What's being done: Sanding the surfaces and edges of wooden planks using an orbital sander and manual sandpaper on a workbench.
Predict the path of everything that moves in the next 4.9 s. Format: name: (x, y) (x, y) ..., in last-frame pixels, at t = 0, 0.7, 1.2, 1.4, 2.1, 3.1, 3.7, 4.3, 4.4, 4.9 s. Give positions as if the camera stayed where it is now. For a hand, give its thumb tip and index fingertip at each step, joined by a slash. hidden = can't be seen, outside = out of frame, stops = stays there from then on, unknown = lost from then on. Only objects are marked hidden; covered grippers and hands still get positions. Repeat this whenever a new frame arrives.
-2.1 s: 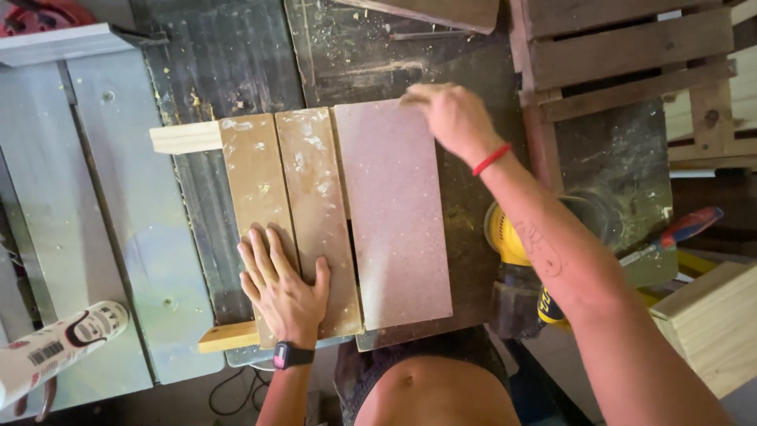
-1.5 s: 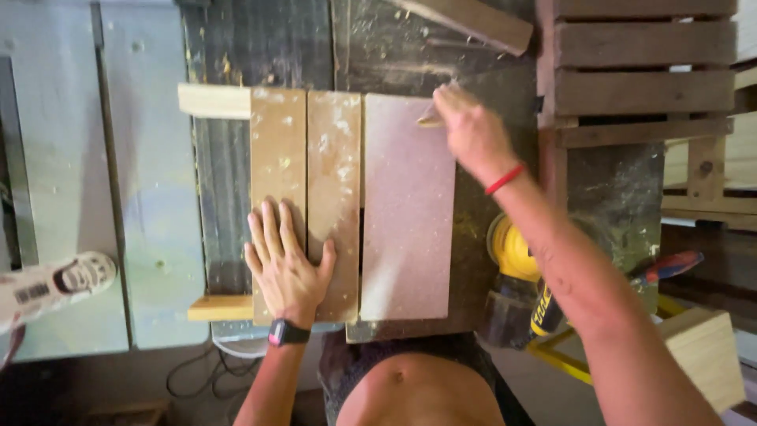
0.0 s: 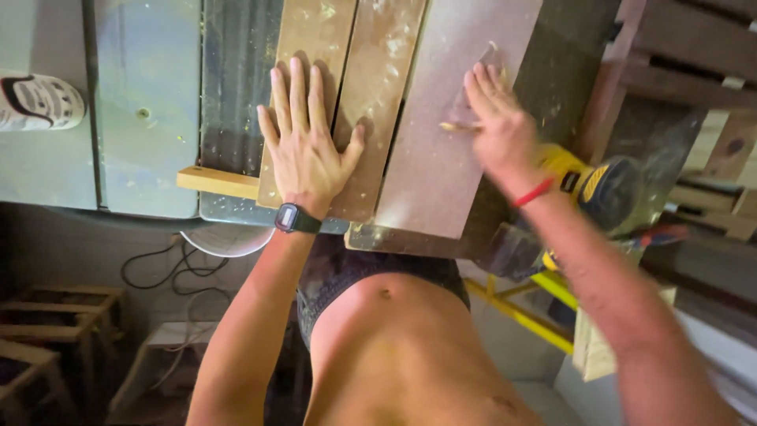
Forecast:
folded brown sandpaper: (471, 95) (457, 180) (388, 227) (408, 229) (366, 228) (439, 228) (460, 244) (470, 253) (468, 252) (451, 250)
left hand: (363, 125)/(312, 66) (371, 148)/(345, 81) (377, 154)/(361, 88) (380, 166)/(373, 104) (394, 178)/(384, 116) (384, 175)/(379, 111) (403, 181)/(385, 112) (405, 179)/(392, 114) (406, 177)/(396, 113) (417, 177)/(398, 109)
right hand: (488, 110)/(469, 76) (467, 203)/(468, 169) (385, 243)/(386, 217) (412, 250)/(428, 220) (384, 237)/(385, 218) (434, 241)/(444, 217) (452, 260)/(466, 242) (466, 257)/(473, 246) (465, 258)/(472, 242) (443, 262)/(457, 254)

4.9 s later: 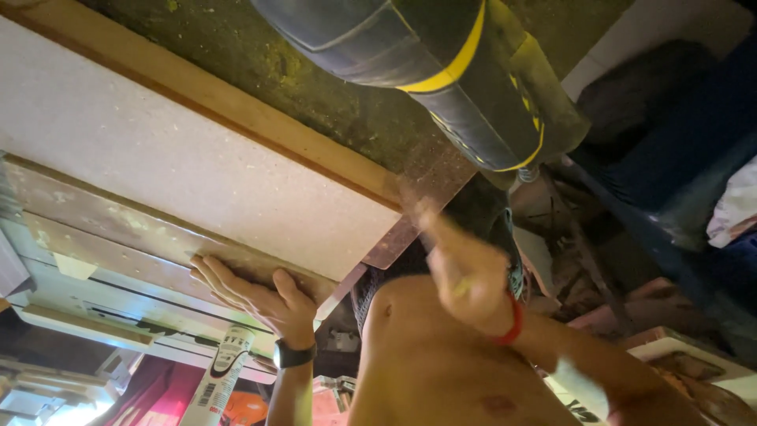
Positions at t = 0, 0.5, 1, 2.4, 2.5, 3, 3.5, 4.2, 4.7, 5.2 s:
folded brown sandpaper: (423, 225) (396, 230) (344, 197) (348, 209) (349, 205) (286, 166) (222, 135) (139, 122) (29, 39) (189, 170)
left hand: (278, 268)/(202, 255) (278, 268)/(200, 255) (273, 268)/(202, 256) (272, 267)/(209, 253) (269, 267)/(212, 252) (279, 266)/(212, 251) (275, 270)/(206, 256) (264, 276)/(205, 260) stops
right hand: (425, 254)/(436, 220) (402, 254)/(379, 221) (373, 210)/(320, 189) (367, 216)/(336, 191) (374, 214)/(334, 193) (308, 182)/(251, 142) (246, 137)/(170, 115) (161, 137)/(75, 81) outside (179, 147)/(128, 141)

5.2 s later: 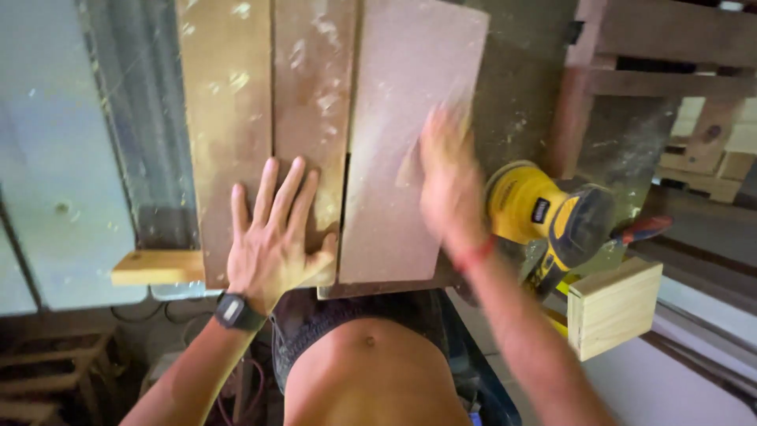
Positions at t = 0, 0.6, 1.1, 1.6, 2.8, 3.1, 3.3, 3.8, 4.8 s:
folded brown sandpaper: (420, 154) (418, 263) (434, 205) (440, 114) (346, 322) (325, 258) (390, 280) (383, 244) (381, 235)
left hand: (330, 235)/(315, 173) (327, 237)/(311, 174) (327, 238)/(306, 175) (327, 239)/(308, 174) (317, 229)/(301, 181) (314, 227)/(301, 182) (313, 227)/(300, 180) (311, 224)/(302, 177) (315, 230)/(300, 178)
right hand: (448, 153)/(430, 113) (435, 280)/(432, 244) (437, 199)/(450, 159) (454, 104)/(471, 59) (389, 292)/(362, 280) (368, 225)/(358, 186) (434, 248)/(408, 236) (436, 236)/(415, 198) (396, 225)/(404, 187)

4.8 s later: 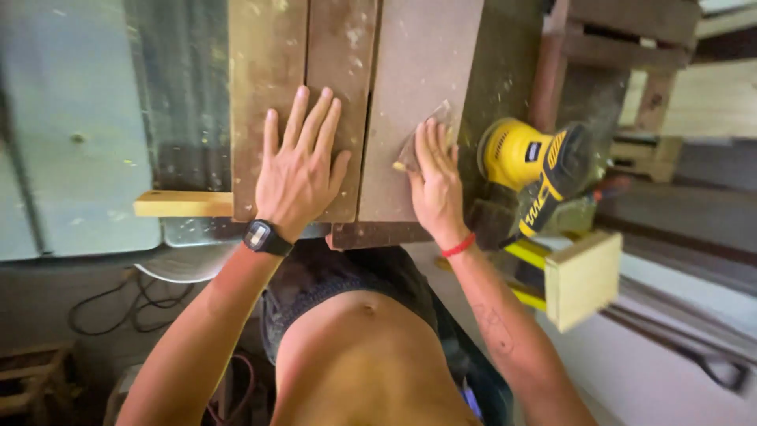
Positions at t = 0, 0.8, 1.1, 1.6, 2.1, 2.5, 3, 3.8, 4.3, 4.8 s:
folded brown sandpaper: (420, 140) (736, 296) (685, 263) (697, 264) (600, 180) (631, 192) (720, 220) stops
yellow and black orbital sander: (538, 163) (548, 164) (539, 160) (544, 164) (547, 173) (547, 173) (539, 171) (588, 195) (597, 197) (588, 191)
left hand: (345, 158)/(337, 102) (458, 243)/(471, 198) (428, 175)/(422, 138) (456, 213)/(481, 185) (463, 196)/(486, 174) (503, 242)/(522, 203) (521, 164)/(534, 116) (498, 37)/(499, 42) (502, 57)/outside (482, 11)/outside
right hand: (409, 169)/(419, 128) (553, 228)/(551, 216) (534, 206)/(531, 200) (552, 220)/(547, 211) (577, 159)/(579, 160) (590, 186)/(594, 174) (518, 181)/(565, 155) (579, 217)/(613, 183) (583, 218)/(618, 183) (581, 215)/(610, 180)

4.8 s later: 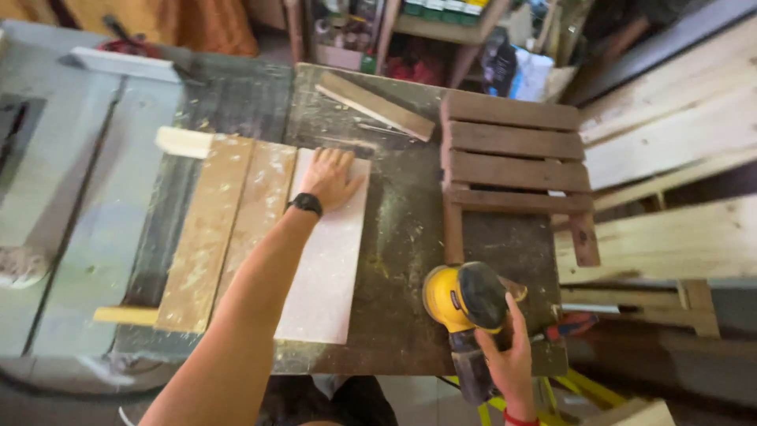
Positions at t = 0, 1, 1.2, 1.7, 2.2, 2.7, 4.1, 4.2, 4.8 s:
folded brown sandpaper: (515, 290) (511, 261) (448, 178) (272, 123) (283, 128) (254, 120) (242, 114) (213, 116) (238, 107)
yellow and black orbital sander: (467, 301) (448, 300) stops
left hand: (363, 176)/(352, 154) (300, 175)/(283, 142) (296, 169)/(277, 140) (285, 162)/(272, 144) (278, 155)/(269, 142) (276, 151)/(269, 144) (261, 149)/(249, 120) stops
right hand: (481, 331)/(508, 295) (532, 281)/(535, 286) (510, 215)/(492, 203) (338, 165)/(331, 160) (350, 162)/(348, 152) (328, 156)/(331, 157) (321, 158)/(329, 169) (298, 157)/(301, 159) (317, 152)/(327, 166)

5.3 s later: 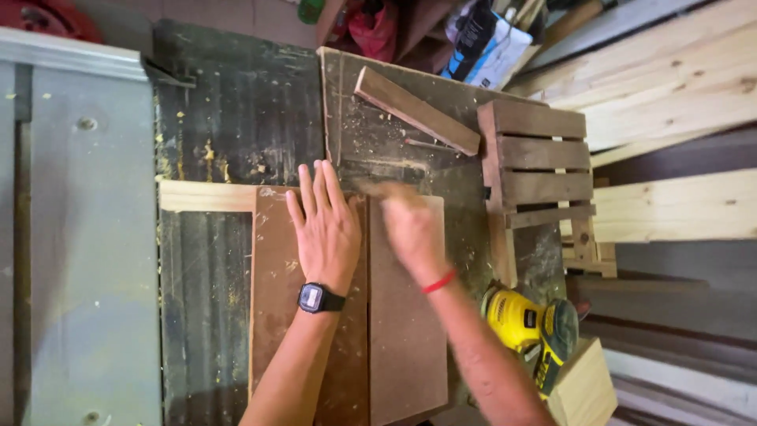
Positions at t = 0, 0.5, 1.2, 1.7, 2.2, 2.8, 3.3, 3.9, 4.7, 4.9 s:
folded brown sandpaper: (378, 188) (392, 188) (414, 193) (403, 195) (409, 197) (435, 309) (433, 349) (443, 369) (444, 334) (441, 273)
left hand: (352, 203)/(326, 163) (352, 202)/(328, 165) (354, 205)/(330, 171) (359, 207)/(333, 173) (357, 205)/(334, 172) (401, 238)/(391, 201) (413, 215)/(409, 203) (450, 213)/(436, 207) (436, 199)/(421, 221) (439, 201)/(420, 216)
right hand: (379, 200)/(380, 203) (399, 212)/(391, 191) (393, 196)/(404, 188) (404, 214)/(400, 203) (413, 217)/(409, 197) (433, 332)/(441, 303) (435, 370)/(438, 340) (443, 391)/(451, 362) (442, 356)/(453, 327) (441, 291)/(446, 268)

